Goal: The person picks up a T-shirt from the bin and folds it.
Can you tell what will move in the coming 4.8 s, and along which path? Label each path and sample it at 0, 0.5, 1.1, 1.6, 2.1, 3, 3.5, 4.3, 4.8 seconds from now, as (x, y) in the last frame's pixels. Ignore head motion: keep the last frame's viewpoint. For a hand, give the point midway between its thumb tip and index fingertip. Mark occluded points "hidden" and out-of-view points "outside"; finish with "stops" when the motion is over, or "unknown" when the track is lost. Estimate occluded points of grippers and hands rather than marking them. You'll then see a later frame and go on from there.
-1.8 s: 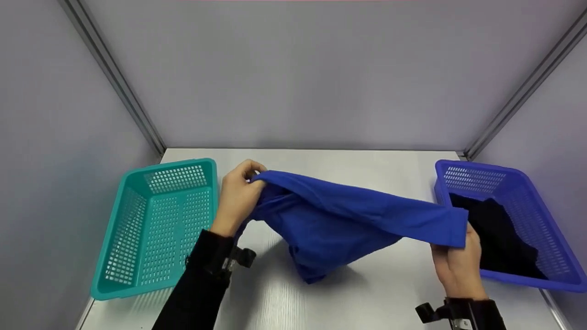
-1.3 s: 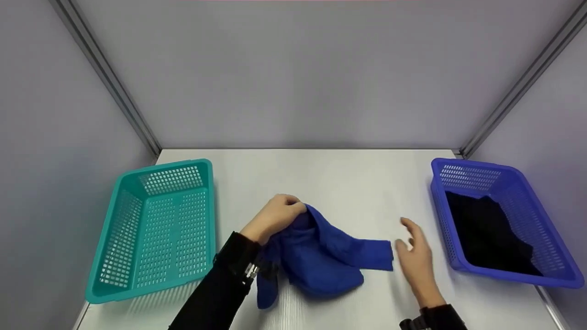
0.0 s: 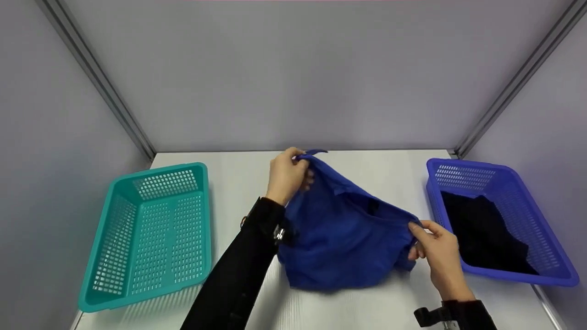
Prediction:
blue T-shirt: (341, 234) (360, 223) (362, 221) (337, 212) (338, 214) (335, 224) (341, 228) (313, 229) (319, 233)
left hand: (307, 158) (310, 184) (285, 229) (239, 184) (310, 246) (301, 250) (293, 275) (264, 249) (268, 251)
right hand: (409, 226) (396, 233) (344, 268) (358, 244) (368, 231) (353, 244) (373, 244) (370, 245) (385, 245)

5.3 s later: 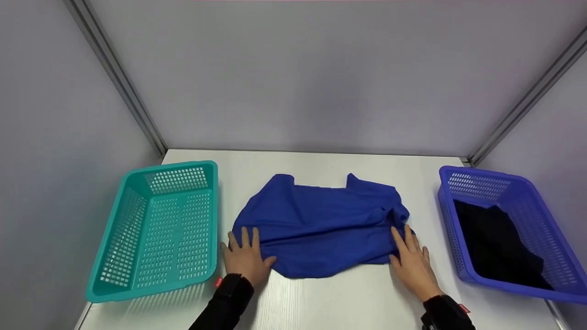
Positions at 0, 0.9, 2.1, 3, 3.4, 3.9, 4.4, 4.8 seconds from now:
blue T-shirt: (321, 226) (335, 232) (336, 234) (334, 239) (332, 240) (331, 238) (333, 238) (333, 248)
left hand: (265, 247) (248, 230) (243, 245) (242, 244) (241, 240) (265, 248) (246, 216) (260, 225)
right hand: (388, 245) (418, 243) (465, 258) (426, 232) (405, 235) (383, 252) (380, 243) (384, 236)

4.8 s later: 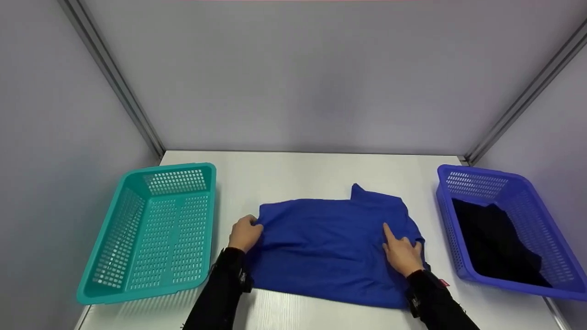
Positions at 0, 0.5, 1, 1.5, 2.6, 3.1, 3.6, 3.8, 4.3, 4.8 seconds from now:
blue T-shirt: (332, 247) (333, 255) (337, 261) (336, 264) (334, 268) (332, 262) (332, 244) (332, 244) (333, 257) (334, 266)
left hand: (259, 225) (266, 235) (291, 231) (288, 247) (294, 248) (271, 207) (248, 186) (245, 187) (240, 214) (243, 232)
right hand: (383, 235) (384, 245) (382, 241) (379, 240) (365, 253) (382, 227) (415, 179) (417, 171) (416, 234) (415, 286)

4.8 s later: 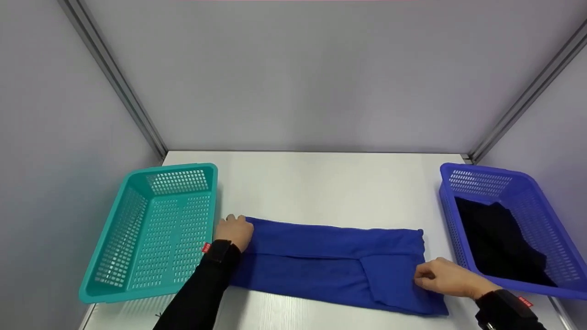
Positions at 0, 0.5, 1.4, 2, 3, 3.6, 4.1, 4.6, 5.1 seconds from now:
blue T-shirt: (336, 265) (335, 255) (331, 240) (325, 206) (330, 211) (332, 229) stops
left hand: (245, 232) (282, 265) (326, 296) (320, 248) (319, 257) (312, 281) (308, 235) (294, 226) (306, 264)
right hand: (417, 285) (384, 260) (349, 222) (329, 252) (359, 258) (371, 292) (356, 238) (349, 225) (349, 267)

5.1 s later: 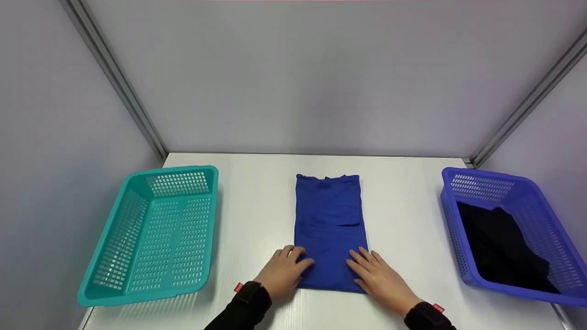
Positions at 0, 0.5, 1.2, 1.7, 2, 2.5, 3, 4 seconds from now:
blue T-shirt: (330, 234) (330, 238) (328, 236) (331, 265) (329, 260) (328, 262) (327, 264) (327, 268)
left hand: (306, 268) (300, 291) (288, 273) (291, 246) (292, 229) (293, 235) (289, 258) (298, 278)
right hand: (350, 272) (362, 292) (373, 265) (362, 244) (360, 228) (359, 238) (361, 262) (359, 285)

